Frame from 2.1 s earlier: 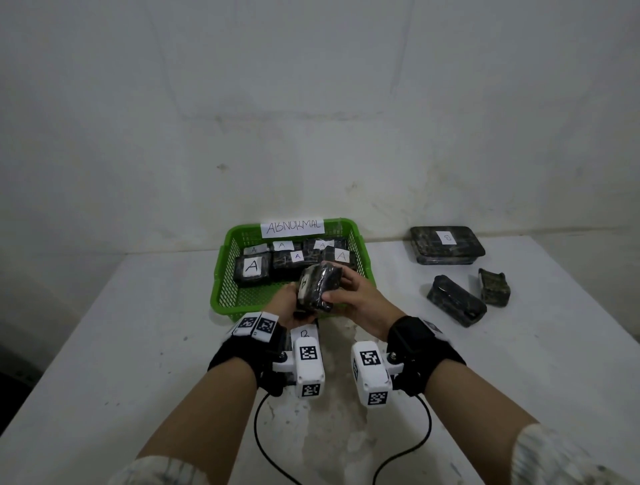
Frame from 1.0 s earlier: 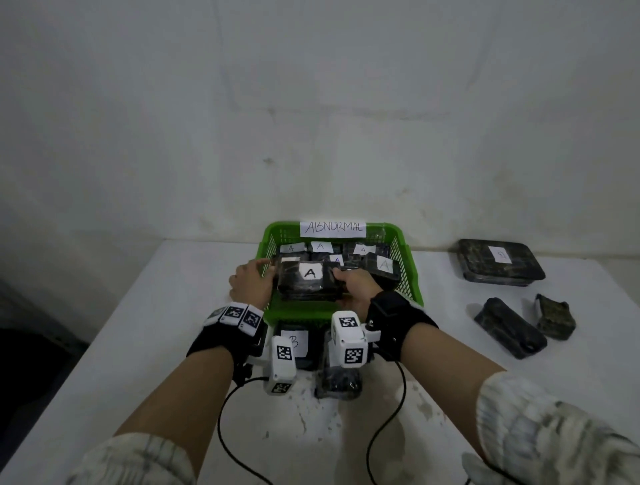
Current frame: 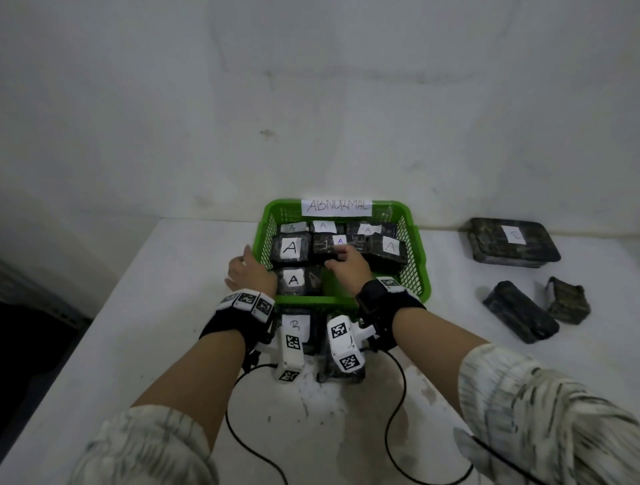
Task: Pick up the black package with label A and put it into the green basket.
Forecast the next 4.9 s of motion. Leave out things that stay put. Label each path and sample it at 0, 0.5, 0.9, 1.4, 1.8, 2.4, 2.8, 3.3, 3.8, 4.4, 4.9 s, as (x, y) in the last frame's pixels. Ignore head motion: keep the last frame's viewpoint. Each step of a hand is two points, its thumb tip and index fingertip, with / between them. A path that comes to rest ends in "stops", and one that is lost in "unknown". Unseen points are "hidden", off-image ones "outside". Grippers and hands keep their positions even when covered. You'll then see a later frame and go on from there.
long black package with cream A label: (521, 311) (521, 311) (497, 298) (475, 288) (469, 293) (445, 286) (431, 283) (443, 282) (435, 275) (430, 296) (434, 287)
left hand: (268, 277)/(247, 249) (440, 283)/(416, 257) (452, 311)/(419, 269) (456, 279)/(433, 265) (473, 269)/(464, 254) (448, 273)/(436, 245) (429, 282)/(416, 250) (439, 288)/(436, 253) (427, 280)/(429, 272) (426, 275)/(431, 273) (436, 273)/(420, 250)
right hand: (325, 263)/(333, 250) (468, 280)/(488, 252) (493, 322)/(511, 279) (485, 292)/(483, 275) (491, 264)/(463, 269) (457, 276)/(445, 265) (435, 297)/(426, 273) (445, 302)/(442, 269) (469, 265)/(446, 256) (450, 266)/(435, 272) (446, 276)/(438, 271)

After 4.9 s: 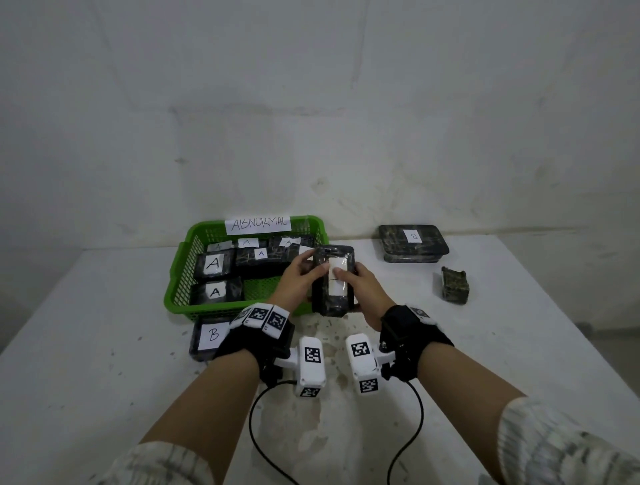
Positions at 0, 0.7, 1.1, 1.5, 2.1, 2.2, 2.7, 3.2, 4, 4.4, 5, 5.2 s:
long black package with cream A label: (333, 280) (326, 276) (323, 287) (331, 297) (321, 289) (320, 291) (326, 296) (327, 299) (320, 291) (325, 288) (345, 295) (348, 296)
left hand: (326, 265)/(317, 248) (323, 285)/(312, 255) (313, 283)/(313, 263) (325, 270)/(324, 269) (313, 290)/(299, 266) (305, 297)/(298, 269) (305, 292)/(318, 277) (322, 288)/(317, 265) (318, 274)/(313, 266) (321, 277)/(313, 264) (337, 289)/(337, 274) (334, 296)/(334, 278)
right hand: (335, 267)/(333, 265) (325, 297)/(330, 270) (335, 265)/(334, 272) (331, 285)/(346, 281) (337, 269)/(341, 264) (343, 273)/(340, 268) (329, 280)/(318, 283) (324, 307)/(327, 270) (321, 299)/(327, 268) (329, 303)/(327, 270) (366, 306)/(357, 289) (368, 310)/(355, 295)

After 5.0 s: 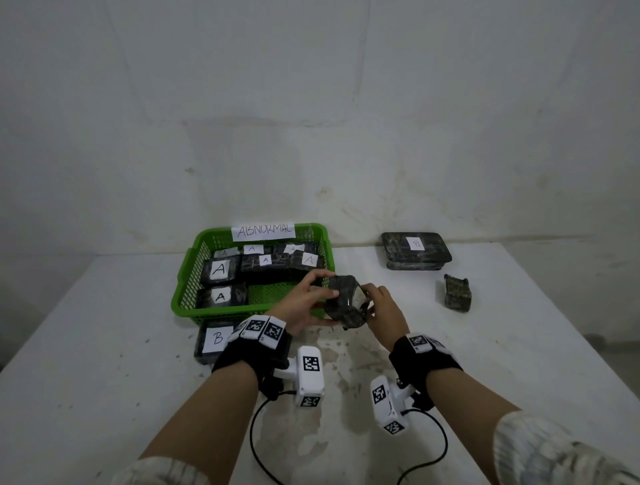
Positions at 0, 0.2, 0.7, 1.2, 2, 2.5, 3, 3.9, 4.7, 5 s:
long black package with cream A label: (346, 300) (349, 301) (346, 306) (341, 299) (284, 282) (271, 296) stops
small dark package with A label: (457, 293) (457, 293) (457, 293) (457, 293) (457, 293) (457, 293) (457, 293) hidden (355, 279) (337, 300)
left hand: (337, 294)/(337, 279) (335, 301)/(335, 283) (341, 297)/(332, 289) (324, 290)/(326, 281) (242, 293)/(230, 292) (249, 303)/(233, 297) (249, 301)/(233, 297) (359, 306)/(334, 274) (342, 268)/(337, 267) (323, 284)/(329, 280)
right hand: (367, 312)/(358, 295) (369, 316)/(357, 301) (361, 314)/(344, 310) (362, 308)/(347, 308) (294, 279)/(311, 268) (284, 288)/(302, 282) (281, 289)/(292, 275) (429, 290)/(441, 266) (365, 287)/(359, 273) (336, 277)/(329, 288)

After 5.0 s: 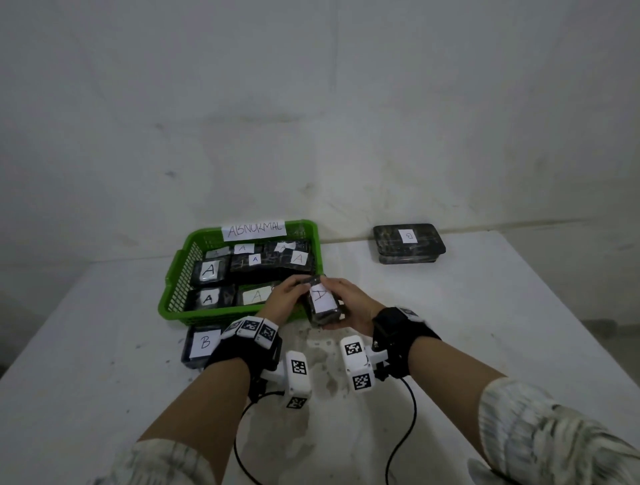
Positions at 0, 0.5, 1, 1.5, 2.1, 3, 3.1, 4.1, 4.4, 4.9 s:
small dark package with A label: (322, 300) (319, 304) (322, 299) (316, 291) (316, 304) (317, 295) (317, 296) (315, 302) (315, 298) (313, 310)
left hand: (307, 285)/(313, 280) (307, 291)/(307, 283) (316, 305)/(309, 280) (309, 302)/(299, 275) (305, 279)/(314, 286) (313, 300)/(299, 274) (310, 304)/(298, 275) (313, 297)/(314, 285) (309, 296)/(301, 280) (311, 287)/(315, 295)
right hand: (318, 277)/(313, 288) (317, 300)/(311, 294) (321, 309)/(316, 289) (325, 283)/(319, 275) (313, 287)/(310, 282) (313, 301)/(317, 281) (321, 281)/(319, 279) (314, 308)/(319, 285) (309, 310)/(320, 284) (308, 300)/(326, 279)

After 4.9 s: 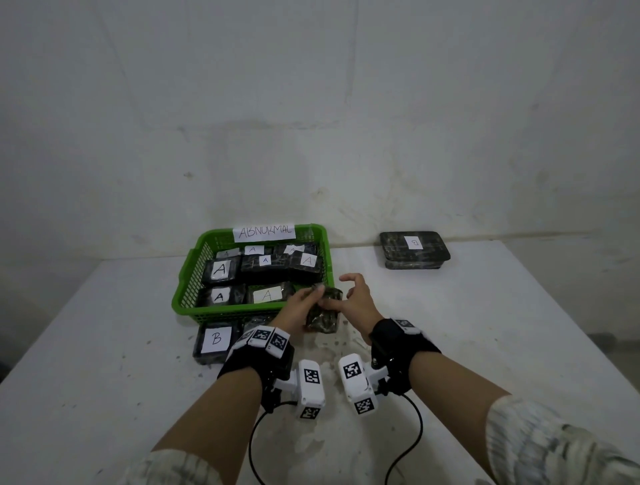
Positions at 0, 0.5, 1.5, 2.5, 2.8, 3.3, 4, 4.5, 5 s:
small dark package with A label: (324, 309) (320, 300) (324, 300) (321, 301) (316, 297) (304, 291) (307, 280) (300, 285) (298, 282)
left hand: (323, 286)/(326, 295) (320, 291)/(316, 287) (315, 295)/(319, 284) (325, 296)/(317, 291) (297, 272)/(303, 282) (299, 285)/(294, 291) (275, 301)/(257, 299) (275, 303)/(257, 306) (276, 302)/(262, 301)
right hand: (320, 298)/(337, 279) (320, 302)/(326, 282) (312, 317)/(323, 284) (323, 319)/(319, 286) (320, 287)/(329, 298) (322, 278)/(321, 291) (301, 282)/(322, 273) (308, 279)/(317, 280) (305, 280)/(313, 275)

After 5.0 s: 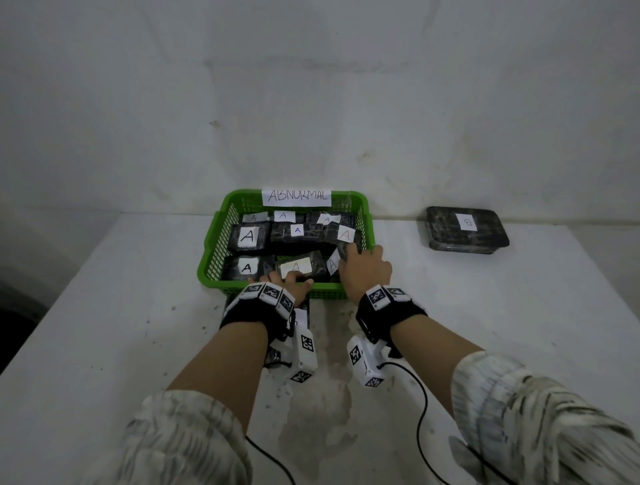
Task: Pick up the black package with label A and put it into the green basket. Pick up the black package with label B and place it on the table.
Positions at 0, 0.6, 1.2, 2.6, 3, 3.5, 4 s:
large black package with B label: (466, 229) (466, 229) (466, 229) (462, 228) (458, 235) (442, 211) (405, 227)
left hand: (310, 281)/(293, 276) (310, 282)/(291, 276) (308, 280)/(293, 268) (374, 258)/(364, 227) (374, 260)/(365, 228) (397, 238)/(378, 220) (395, 252)/(384, 235)
right hand: (344, 260)/(352, 254) (349, 243)/(361, 243) (348, 265)/(345, 259) (462, 229)/(494, 217) (461, 237)/(495, 245) (452, 231)/(478, 227) (402, 266)/(426, 248)

